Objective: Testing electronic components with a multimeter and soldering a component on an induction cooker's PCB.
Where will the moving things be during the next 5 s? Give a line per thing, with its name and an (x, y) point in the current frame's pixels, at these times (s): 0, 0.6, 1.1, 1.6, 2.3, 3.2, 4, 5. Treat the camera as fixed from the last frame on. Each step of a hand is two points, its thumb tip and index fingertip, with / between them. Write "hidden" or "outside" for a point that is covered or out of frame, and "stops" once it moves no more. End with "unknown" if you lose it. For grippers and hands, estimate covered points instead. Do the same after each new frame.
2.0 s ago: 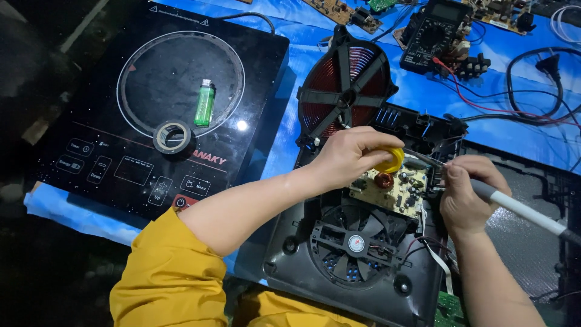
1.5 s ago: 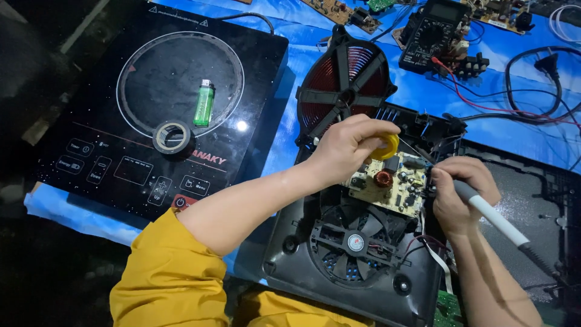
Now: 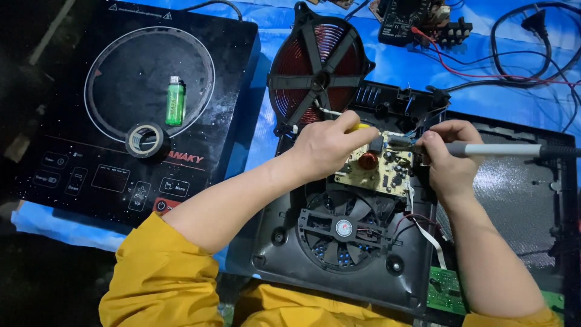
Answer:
yellow solder wire spool: (361, 129) (364, 128) (367, 129) (365, 124) (367, 127) (374, 154) (373, 145) (374, 144)
left hand: (350, 134)/(368, 133) (359, 133)/(371, 133) (366, 136)/(374, 133) (360, 120)/(373, 116) (362, 115)/(380, 116) (375, 155)/(387, 151) (370, 150)/(385, 145) (371, 149)/(385, 143)

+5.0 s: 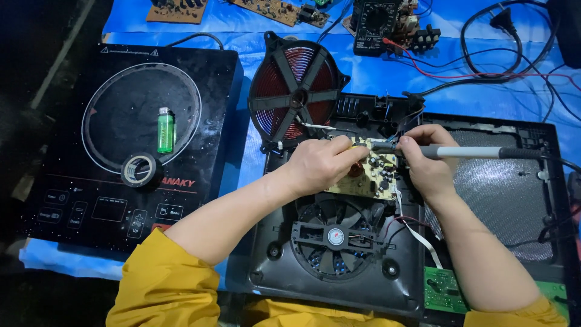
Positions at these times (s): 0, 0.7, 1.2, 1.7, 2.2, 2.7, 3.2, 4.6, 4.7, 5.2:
grey and white soldering iron: (442, 153) (452, 152) (448, 149) (449, 150) (449, 151) stops
right hand: (403, 133)/(407, 134) (417, 129)/(420, 130) (412, 129)/(415, 129) (412, 130)/(414, 130) (414, 131)/(417, 131) (412, 131)/(415, 131) (412, 132)/(415, 132) (421, 131)/(423, 132) stops

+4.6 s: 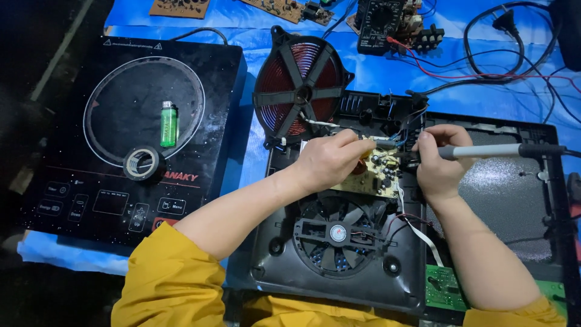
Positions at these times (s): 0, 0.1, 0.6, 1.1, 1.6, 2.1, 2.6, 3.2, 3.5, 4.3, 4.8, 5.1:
yellow solder wire spool: (365, 153) (365, 153) (364, 154) (366, 153) (366, 153) (364, 150) (362, 150) (361, 147) (361, 147) (352, 139) stops
grey and white soldering iron: (458, 153) (458, 153) (456, 151) (457, 151) (456, 150) (459, 152) (455, 151) (455, 151) (455, 150) (448, 157) (444, 156) (451, 160)
left hand: (362, 150)/(373, 143) (362, 150)/(373, 142) (363, 151)/(376, 146) (360, 149)/(373, 146) (360, 149)/(372, 146) (359, 148)/(371, 140) (359, 147)/(370, 140) (357, 145)/(368, 140) (358, 145)/(369, 139) (350, 136)/(366, 138) stops
right hand: (425, 130)/(426, 132) (424, 130)/(425, 132) (422, 130)/(424, 130) (426, 129)/(428, 131) (424, 128)/(426, 130) (424, 129)/(426, 132) (421, 130)/(423, 133) (421, 130)/(424, 132) (421, 130)/(423, 132) (412, 136)/(413, 136) stops

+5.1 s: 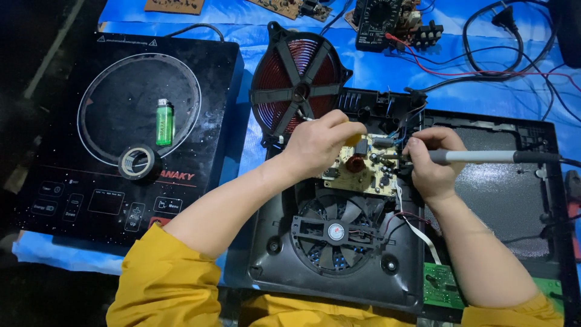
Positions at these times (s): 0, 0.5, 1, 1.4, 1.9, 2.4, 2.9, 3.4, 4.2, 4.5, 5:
yellow solder wire spool: (352, 139) (357, 148) (358, 148) (357, 148) (349, 158) (349, 161) hidden hidden hidden hidden hidden
left hand: (348, 133)/(365, 133) (358, 148)/(367, 152) (361, 152)/(371, 150) (361, 152)/(371, 150) (354, 142)/(365, 142) (354, 146)/(365, 146) (355, 151)/(368, 149) (354, 153)/(372, 148) (351, 143)/(365, 138) stops

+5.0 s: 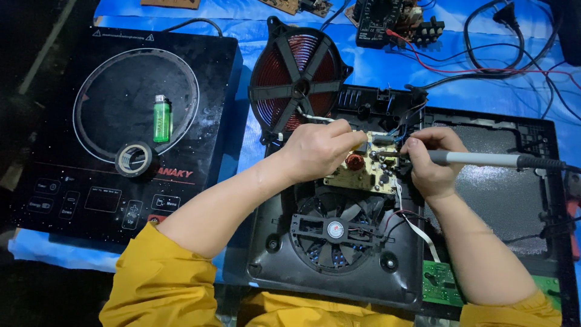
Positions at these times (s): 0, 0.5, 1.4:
grey and white soldering iron: (451, 158) (446, 160) (429, 167)
right hand: (412, 135)/(414, 136) (417, 136)/(416, 137) (394, 147)/(393, 147)

